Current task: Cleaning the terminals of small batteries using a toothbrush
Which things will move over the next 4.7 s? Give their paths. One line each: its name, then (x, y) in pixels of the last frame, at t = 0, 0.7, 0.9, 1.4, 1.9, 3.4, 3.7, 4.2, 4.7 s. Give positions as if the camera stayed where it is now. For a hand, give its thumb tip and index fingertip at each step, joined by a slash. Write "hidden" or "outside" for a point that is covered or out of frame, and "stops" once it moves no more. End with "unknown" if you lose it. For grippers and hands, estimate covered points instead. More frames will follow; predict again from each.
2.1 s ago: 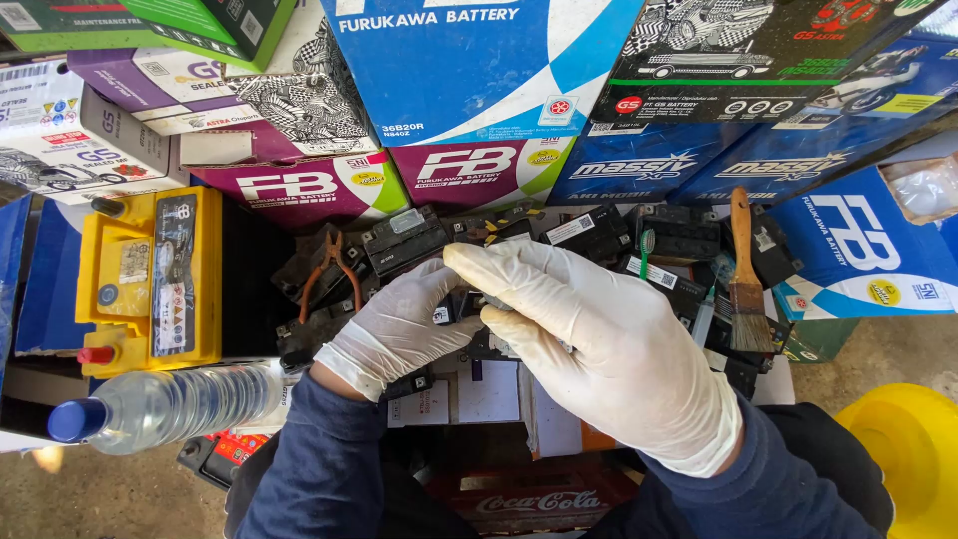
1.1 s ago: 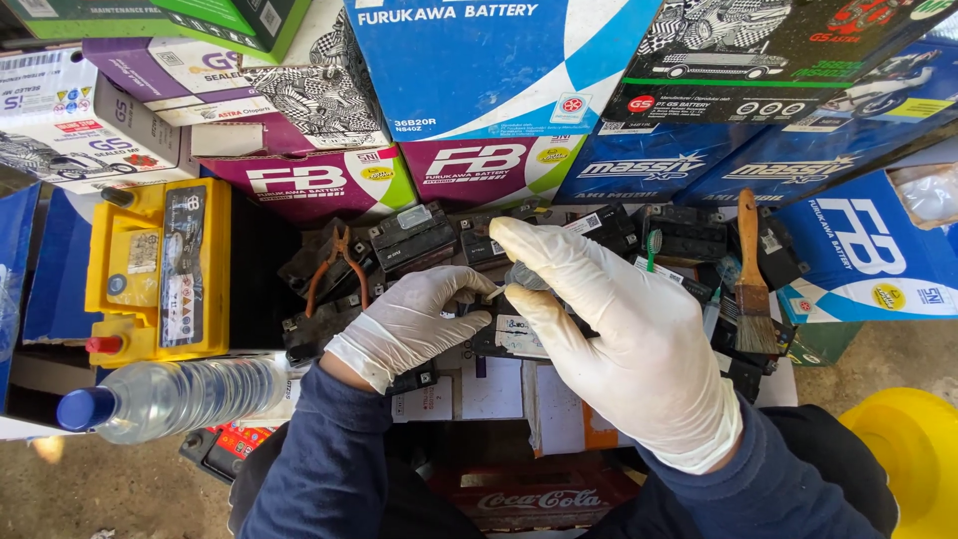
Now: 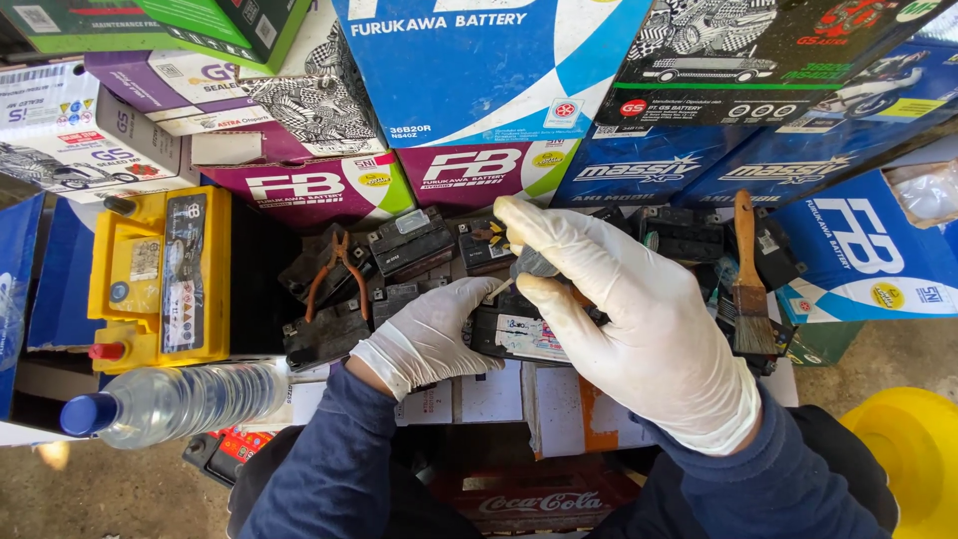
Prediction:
black-handled screwdriver: (527, 268) (528, 276) (528, 266) (521, 281) (566, 256) (598, 276) (601, 268) (601, 278) (601, 278)
green toothbrush: (650, 244) (650, 244) (650, 244) (650, 244) (650, 244) (650, 244) (650, 244) (659, 302) (692, 286)
left hand: (495, 364)/(514, 287) (496, 367)/(510, 288) (498, 365)/(513, 288) (497, 365)/(507, 291) (498, 364)/(508, 291) (506, 376)/(517, 293) (505, 377)/(517, 291) (514, 373)/(508, 291) (524, 376)/(506, 297)
right hand: (529, 277)/(509, 207) (521, 280)/(514, 224) (535, 282)/(515, 204) (523, 287)/(514, 235) (568, 260)/(576, 186) (594, 287)/(599, 258) (601, 281)/(606, 263) (632, 300)/(644, 279) (676, 296)/(678, 271)

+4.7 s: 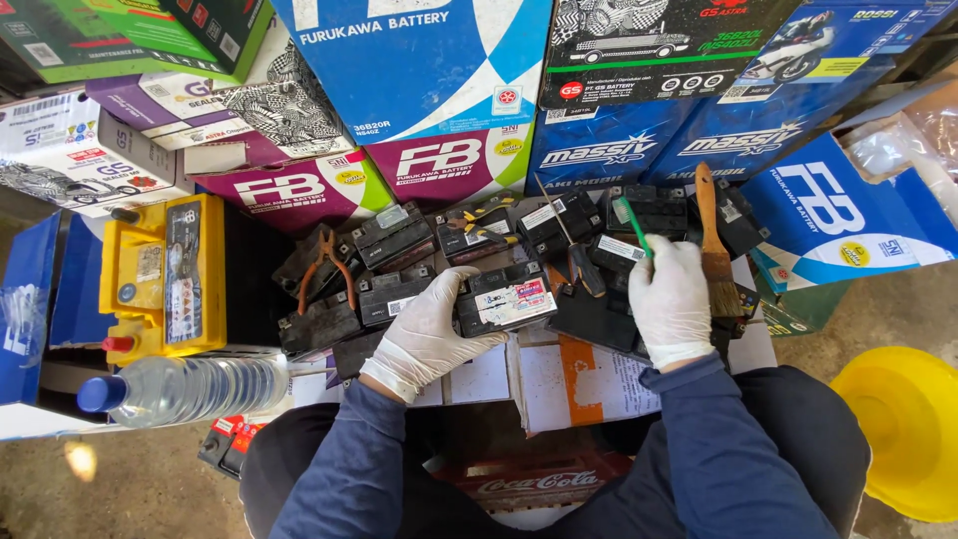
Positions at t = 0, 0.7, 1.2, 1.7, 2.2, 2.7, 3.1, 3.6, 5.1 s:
green toothbrush: (642, 243) (513, 301) (488, 344) (474, 343) (480, 332) (475, 312) (443, 319) (471, 309) (476, 327)
right hand: (647, 264)/(647, 240) (552, 354)/(547, 311) (535, 385)/(528, 343) (536, 383)/(525, 341) (539, 372)/(526, 329) (530, 349)/(522, 301) (506, 357)/(494, 314) (531, 353)/(524, 307) (532, 366)/(511, 327)

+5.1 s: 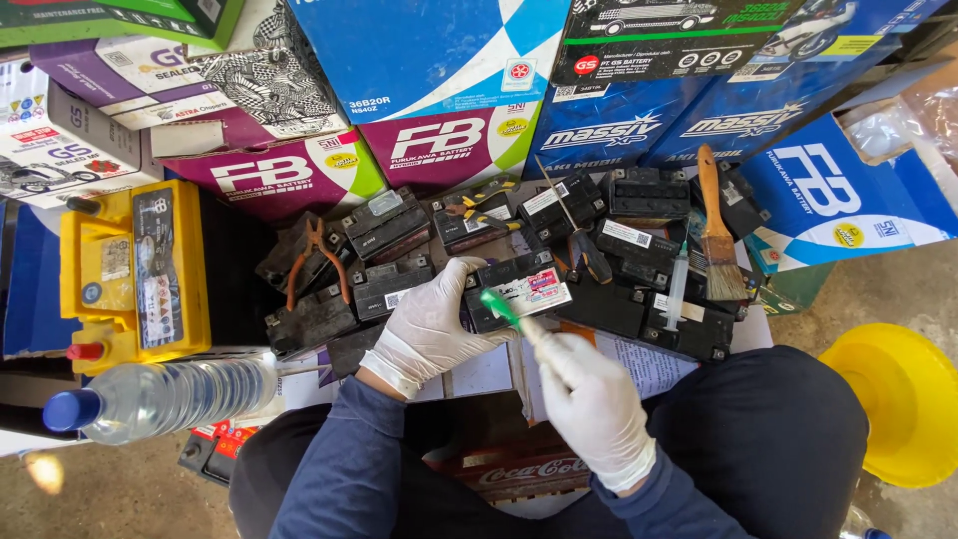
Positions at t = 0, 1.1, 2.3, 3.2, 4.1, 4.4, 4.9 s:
green toothbrush: (519, 325) (535, 304) (587, 260) (566, 231) (562, 267) (558, 256) (514, 314)
left hand: (514, 333)/(485, 270) (516, 333)/(484, 269) (496, 331)/(487, 245) (476, 268)/(490, 239) (478, 282)/(484, 268) (494, 316)/(481, 256) (499, 337)/(491, 258)
right hand: (548, 359)/(527, 319) (558, 343)/(544, 302) (578, 276)/(570, 242) (547, 249)/(540, 234) (562, 273)/(552, 253) (578, 284)/(555, 244) (535, 352)/(513, 304)

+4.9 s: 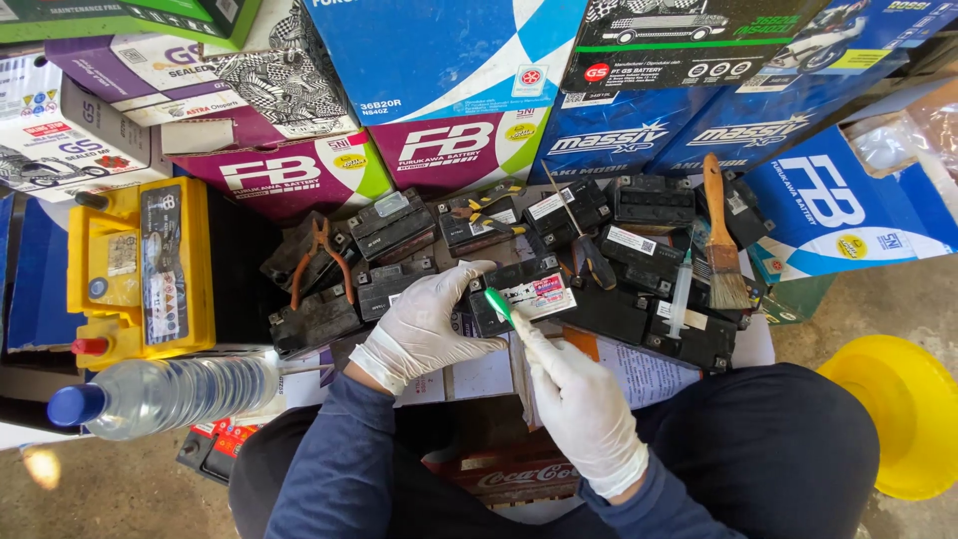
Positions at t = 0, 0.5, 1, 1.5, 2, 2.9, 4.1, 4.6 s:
green toothbrush: (516, 322) (549, 312) (547, 309) (563, 311) (600, 306) (578, 302) (510, 315) (489, 338)
right hand: (537, 360)/(516, 312) (562, 348)/(556, 302) (556, 345)/(548, 300) (570, 350)/(567, 305) (613, 341)/(607, 297) (593, 341)/(586, 300) (529, 347)/(513, 306) (504, 372)/(485, 330)

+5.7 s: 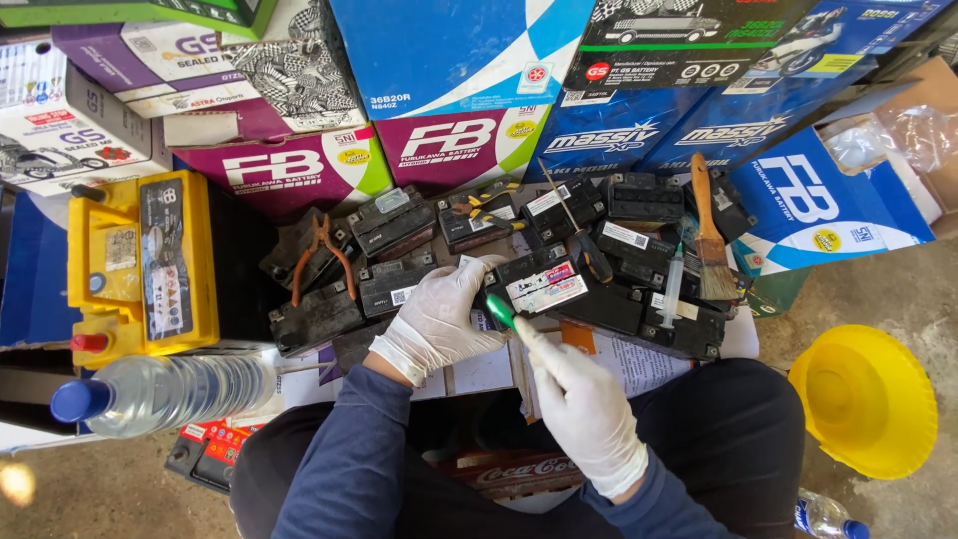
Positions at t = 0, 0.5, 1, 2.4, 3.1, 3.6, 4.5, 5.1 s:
green toothbrush: (518, 325) (522, 296) (531, 277) (523, 313) (534, 300) (536, 304) (533, 305) (556, 285)
left hand: (508, 330)/(505, 261) (505, 338)/(506, 260) (512, 331)/(504, 261) (513, 330)/(502, 262) (535, 332)/(510, 250) (524, 327)/(511, 256) (539, 325)/(532, 245) (538, 326)/(527, 243)
right hand: (536, 361)/(521, 320) (546, 329)/(521, 285) (546, 309)/(533, 267) (542, 354)/(528, 310) (551, 339)/(540, 296) (558, 346)/(541, 297) (547, 340)/(538, 299) (569, 326)/(557, 277)

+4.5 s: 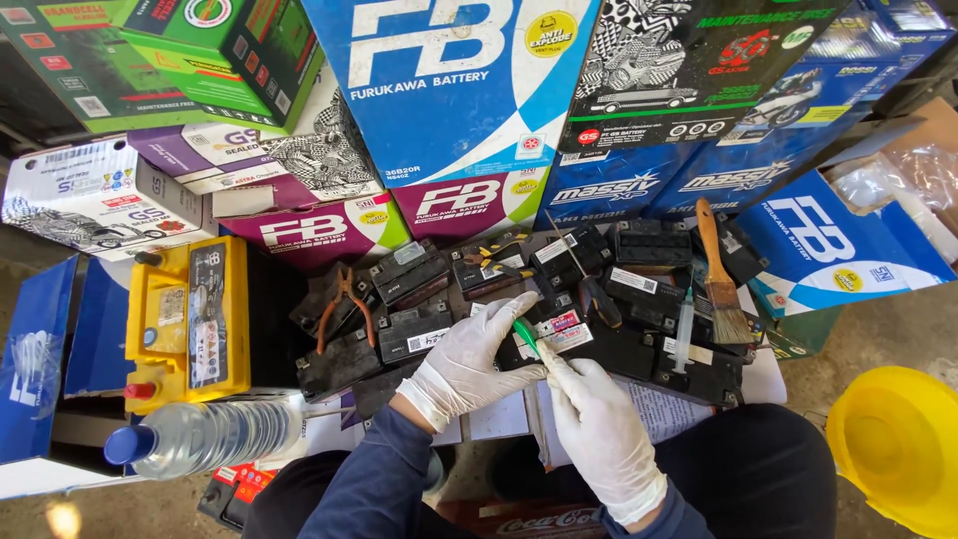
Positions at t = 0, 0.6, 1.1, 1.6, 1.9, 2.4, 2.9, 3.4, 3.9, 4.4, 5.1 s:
green toothbrush: (539, 352) (561, 332) (558, 339) (548, 343) (562, 335) (558, 337) (564, 338) (555, 341) (545, 352) (539, 358) (566, 339)
right hand: (554, 386)/(543, 346) (576, 372)/(562, 324) (569, 377)/(560, 326) (561, 383)/(551, 331) (575, 372)/(562, 323) (571, 375)/(560, 324) (575, 375)/(565, 327) (565, 382)/(560, 328) (559, 387)/(551, 334) (554, 395)/(537, 349) (578, 375)/(567, 322)

